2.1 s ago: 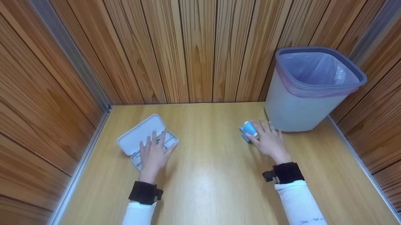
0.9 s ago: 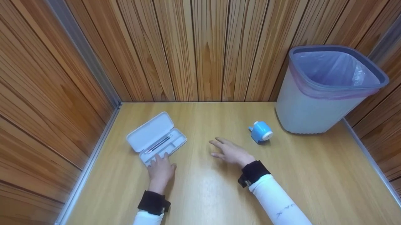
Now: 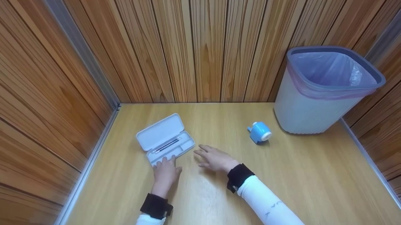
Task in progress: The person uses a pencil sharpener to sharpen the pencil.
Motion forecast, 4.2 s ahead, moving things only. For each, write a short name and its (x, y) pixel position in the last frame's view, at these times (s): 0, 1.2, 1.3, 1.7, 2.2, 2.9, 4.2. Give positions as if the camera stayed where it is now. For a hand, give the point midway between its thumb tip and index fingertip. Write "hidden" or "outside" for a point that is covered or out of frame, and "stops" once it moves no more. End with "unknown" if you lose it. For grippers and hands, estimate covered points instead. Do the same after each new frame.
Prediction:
light grey hinged pencil case: (165, 140) (177, 139) (178, 140) (180, 141) (185, 139) (190, 142) (190, 142)
dark pencil with white end: (167, 146) (179, 146) (179, 146) (181, 146) (186, 145) (190, 147) (191, 147)
left hand: (181, 163) (187, 166) (187, 166) (187, 167) (187, 165) (189, 168) (196, 147)
right hand: (199, 158) (204, 159) (204, 160) (205, 162) (206, 164) (209, 170) (238, 137)

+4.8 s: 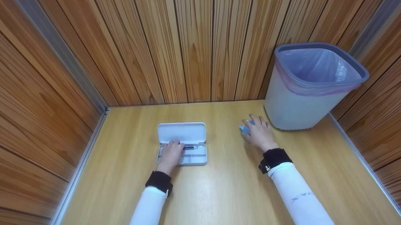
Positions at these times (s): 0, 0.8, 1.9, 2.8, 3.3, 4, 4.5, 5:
blue hand-crank pencil sharpener: (251, 130) (249, 129) (241, 140) (240, 148) (239, 149) (233, 151) (229, 153) (225, 153)
dark pencil with white end: (183, 149) (183, 149) (185, 150) (195, 154) (198, 155) (202, 155) stops
left hand: (185, 149) (185, 149) (188, 149) (196, 153) (200, 154) (204, 155) (208, 156) (208, 154)
right hand: (247, 128) (248, 130) (240, 140) (242, 146) (241, 148) (233, 151) (228, 154) (224, 154)

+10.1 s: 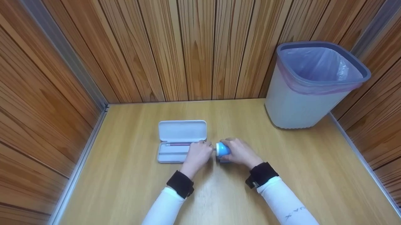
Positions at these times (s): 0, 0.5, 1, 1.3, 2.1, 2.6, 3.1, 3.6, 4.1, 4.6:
left hand: (213, 149) (212, 149) (208, 152) (208, 152) (208, 153) (212, 150) (227, 151) (230, 149) (224, 146) (226, 146)
right hand: (222, 151) (222, 150) (220, 151) (219, 151) (219, 152) (226, 147) (236, 159) (238, 159) (234, 159) (234, 158)

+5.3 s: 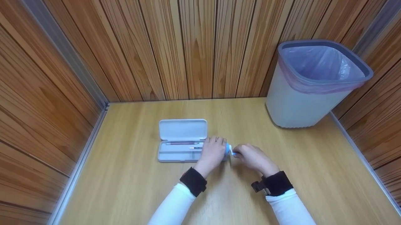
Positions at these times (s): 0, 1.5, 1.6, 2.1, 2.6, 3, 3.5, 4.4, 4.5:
right hand: (236, 157) (236, 146) (236, 145) (236, 144) (235, 139) (234, 138) (234, 141) (237, 151) (237, 151)

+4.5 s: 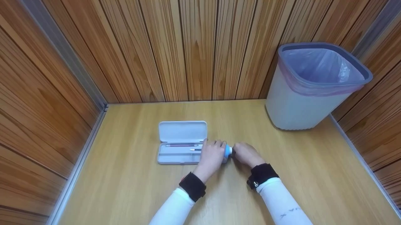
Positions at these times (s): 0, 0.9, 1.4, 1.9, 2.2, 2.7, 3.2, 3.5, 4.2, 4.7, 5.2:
right hand: (237, 154) (235, 159) (236, 163) (236, 164) (236, 163) (237, 158) (237, 154) (238, 148) (237, 145) (237, 142) (236, 140)

